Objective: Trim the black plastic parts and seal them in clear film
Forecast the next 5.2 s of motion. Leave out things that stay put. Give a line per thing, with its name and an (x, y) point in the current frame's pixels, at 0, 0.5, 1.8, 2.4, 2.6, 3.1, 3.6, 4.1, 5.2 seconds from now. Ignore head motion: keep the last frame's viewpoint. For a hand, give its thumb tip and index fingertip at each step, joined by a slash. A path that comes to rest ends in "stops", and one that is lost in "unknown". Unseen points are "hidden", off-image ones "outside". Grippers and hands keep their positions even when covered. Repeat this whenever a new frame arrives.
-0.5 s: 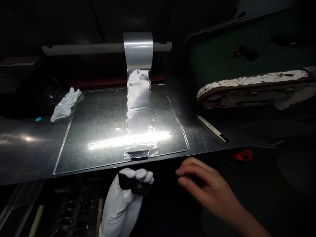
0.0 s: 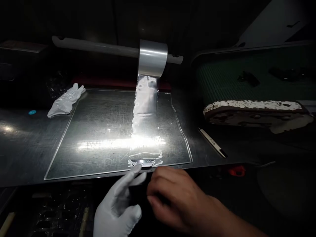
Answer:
slim utility knife: (213, 143) (213, 143) (213, 140) (145, 154) (148, 154) (205, 152) (208, 145) stops
black trapezoid plastic part: (142, 167) (141, 149) (146, 151) stops
left hand: (136, 198)/(132, 174) (141, 181)/(149, 175) (130, 153)/(131, 138) (134, 157)/(135, 154) (135, 157)/(135, 156) (137, 162)/(139, 155) (144, 165)/(149, 161) (139, 165)/(150, 158) (135, 173)/(146, 163)
right hand: (153, 190)/(151, 193) (150, 149)/(153, 151) (220, 146)/(218, 142) (152, 155)/(144, 150) (157, 155)/(149, 151) (216, 158)/(208, 150) (192, 150)/(186, 141) (168, 157)/(160, 152) (167, 160)/(160, 154)

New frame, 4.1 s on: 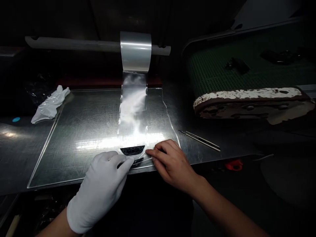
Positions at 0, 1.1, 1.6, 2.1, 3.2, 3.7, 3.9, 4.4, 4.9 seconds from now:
black trapezoid plastic part: (135, 162) (131, 170) (127, 170) (129, 168) hidden (102, 223) (97, 232) outside (95, 225)
left hand: (125, 167)/(136, 159) (122, 175)/(132, 165) (119, 186)/(129, 177) (130, 172)/(136, 176) unknown
right hand: (155, 156)/(147, 152) (154, 160)/(147, 154) (153, 159)/(147, 153) (143, 168)/(142, 165) (147, 169)/(135, 164) outside/(111, 189) outside/(106, 210) outside/(101, 216) (111, 224)/(109, 205)

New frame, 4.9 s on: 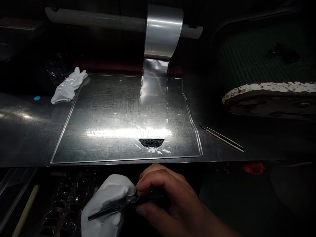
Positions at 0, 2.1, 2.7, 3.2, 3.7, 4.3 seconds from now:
black trapezoid plastic part: (152, 143) (152, 143) (154, 143) (154, 149) (157, 154) (155, 156)
right hand: (138, 209)/(138, 192) (134, 191)/(132, 187) (163, 189)/(157, 185) (163, 188)/(157, 183) (163, 185)/(157, 182) (172, 187)/(164, 177)

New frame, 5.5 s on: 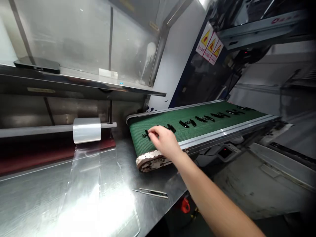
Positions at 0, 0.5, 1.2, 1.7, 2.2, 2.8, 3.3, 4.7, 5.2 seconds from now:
small black plastic sprue: (146, 135) (131, 164) outside outside outside outside outside hidden hidden
right hand: (148, 136)/(147, 137) (138, 137)/(139, 135) outside outside outside outside outside outside (280, 202)/(278, 194)

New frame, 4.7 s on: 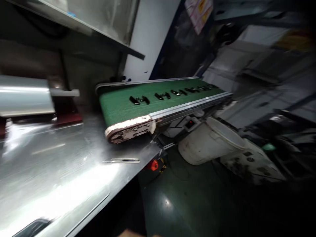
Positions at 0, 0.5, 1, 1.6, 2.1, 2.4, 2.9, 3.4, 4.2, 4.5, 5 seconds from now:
slim utility knife: (122, 161) (122, 161) (120, 159) outside outside outside outside (84, 227) outside outside outside
right hand: outside (219, 150)/(219, 145) (118, 165)/(117, 160) outside outside outside outside outside outside outside unknown

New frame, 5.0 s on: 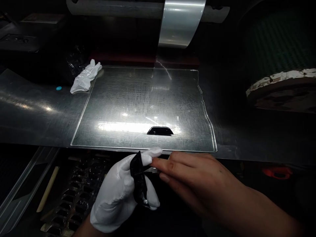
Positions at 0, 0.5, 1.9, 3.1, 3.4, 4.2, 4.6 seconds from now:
slim utility knife: (162, 172) (161, 175) (164, 190) (168, 168) (168, 169) (167, 172) (167, 173)
black trapezoid plastic part: (139, 179) (142, 183) (144, 183) (147, 177) (147, 174) (145, 171) (143, 167)
left hand: (133, 171)/(152, 151) (138, 173)/(158, 157) (142, 173)/(160, 161) (148, 166)/(156, 154) (154, 169)/(155, 156) (150, 165)/(147, 151) (145, 160)/(146, 151)
right hand: (164, 178)/(146, 164) (167, 180)/(149, 171) (172, 190)/(152, 182) (173, 171)/(159, 157) unknown

